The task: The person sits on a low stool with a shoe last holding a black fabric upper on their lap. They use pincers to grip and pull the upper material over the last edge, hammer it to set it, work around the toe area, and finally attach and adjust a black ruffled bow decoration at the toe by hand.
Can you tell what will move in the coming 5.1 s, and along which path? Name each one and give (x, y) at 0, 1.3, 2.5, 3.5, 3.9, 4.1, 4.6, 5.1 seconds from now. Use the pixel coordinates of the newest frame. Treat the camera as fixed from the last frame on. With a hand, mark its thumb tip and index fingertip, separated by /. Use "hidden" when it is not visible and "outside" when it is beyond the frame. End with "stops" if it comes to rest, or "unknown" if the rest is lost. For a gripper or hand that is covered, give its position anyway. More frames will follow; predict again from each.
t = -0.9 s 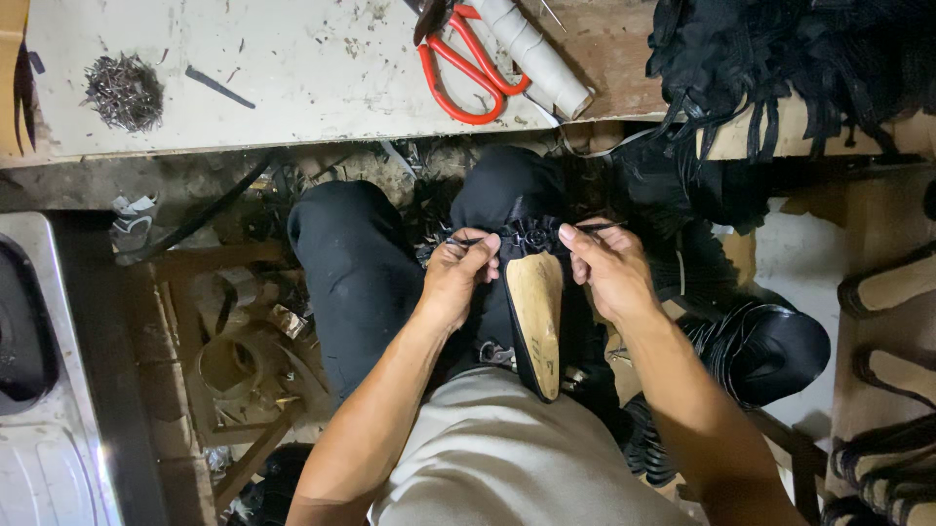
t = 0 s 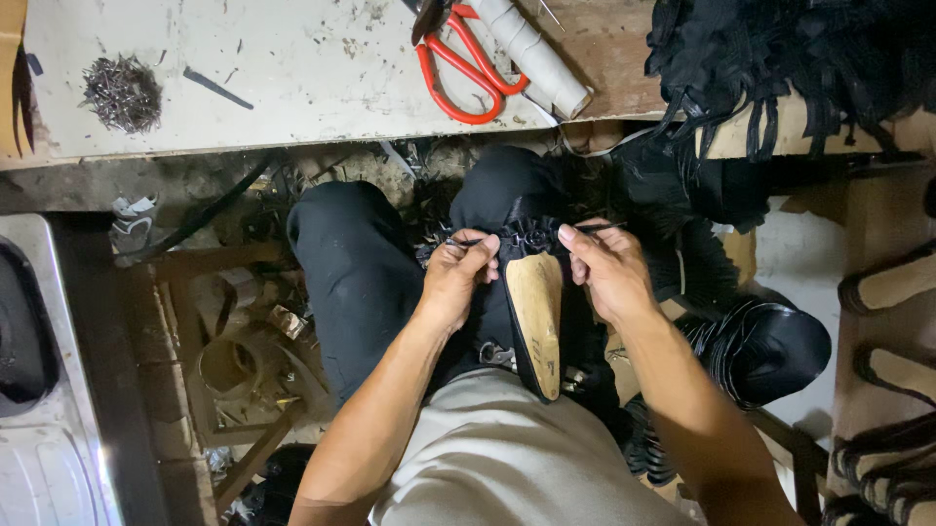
wooden shoe last with black upper: (535, 310) (535, 311) (534, 311) (533, 313) (533, 313) (532, 312) (534, 310) (501, 336)
black ruffled bow: (531, 234) (531, 234) (530, 235) (530, 237) (530, 239) (531, 239) (530, 245) (499, 268)
left hand: (494, 239)/(491, 243) (494, 239)/(492, 244) (491, 239)/(491, 245) (489, 240)/(487, 244) (490, 241)/(487, 244) (489, 242)/(490, 246) (483, 242)/(484, 244) (444, 267)/(449, 267)
right hand: (564, 234)/(571, 236) (564, 233)/(572, 235) (564, 233)/(572, 238) (565, 237)/(570, 240) (574, 235)/(576, 244) (575, 238)/(580, 237) (584, 235)/(591, 230) (562, 262)/(566, 254)

